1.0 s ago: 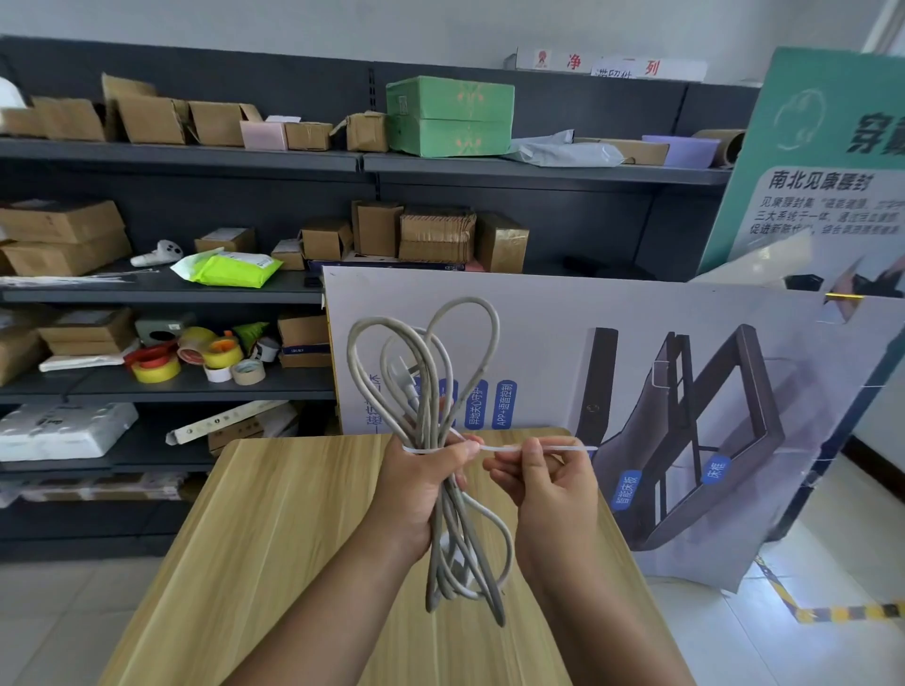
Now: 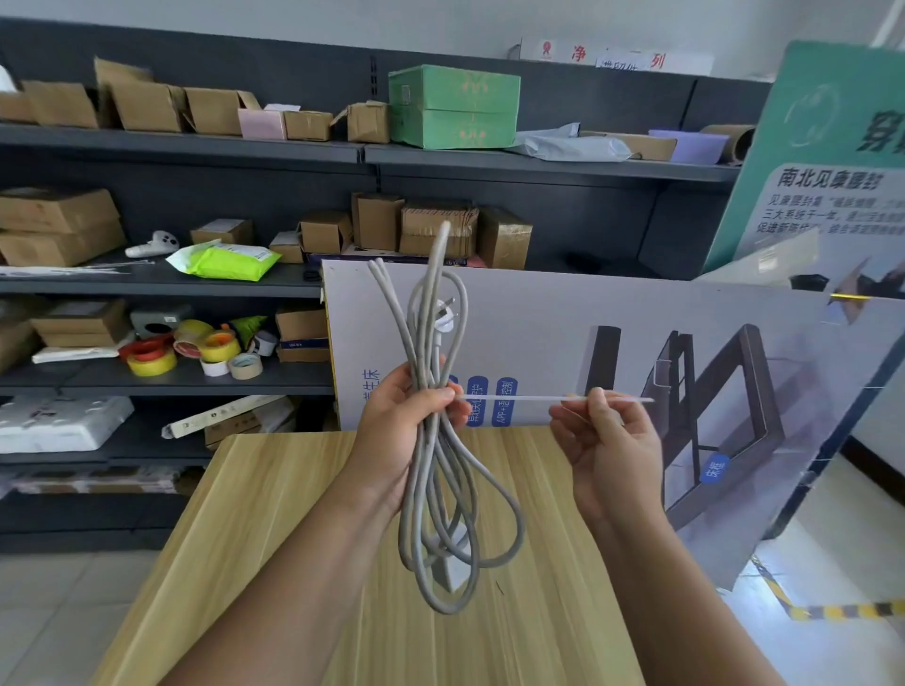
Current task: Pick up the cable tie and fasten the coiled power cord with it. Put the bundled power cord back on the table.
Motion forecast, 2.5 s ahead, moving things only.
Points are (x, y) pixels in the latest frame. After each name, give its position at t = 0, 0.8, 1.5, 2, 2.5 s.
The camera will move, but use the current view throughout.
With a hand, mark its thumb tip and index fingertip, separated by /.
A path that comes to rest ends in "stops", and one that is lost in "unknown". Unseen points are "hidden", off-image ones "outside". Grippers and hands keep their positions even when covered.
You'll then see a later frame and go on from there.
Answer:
coiled gray power cord: (434, 417) (392, 442) (440, 515) (426, 647) outside
white cable tie: (520, 399) (390, 467) (436, 515) (421, 648) outside
left hand: (450, 390)/(448, 370) (381, 417)/(400, 398) (345, 511)/(358, 492) (338, 679)/(342, 651) outside
right hand: (592, 390)/(586, 394) (519, 514)/(500, 474) (564, 554)/(555, 524) (518, 669)/(518, 651) outside

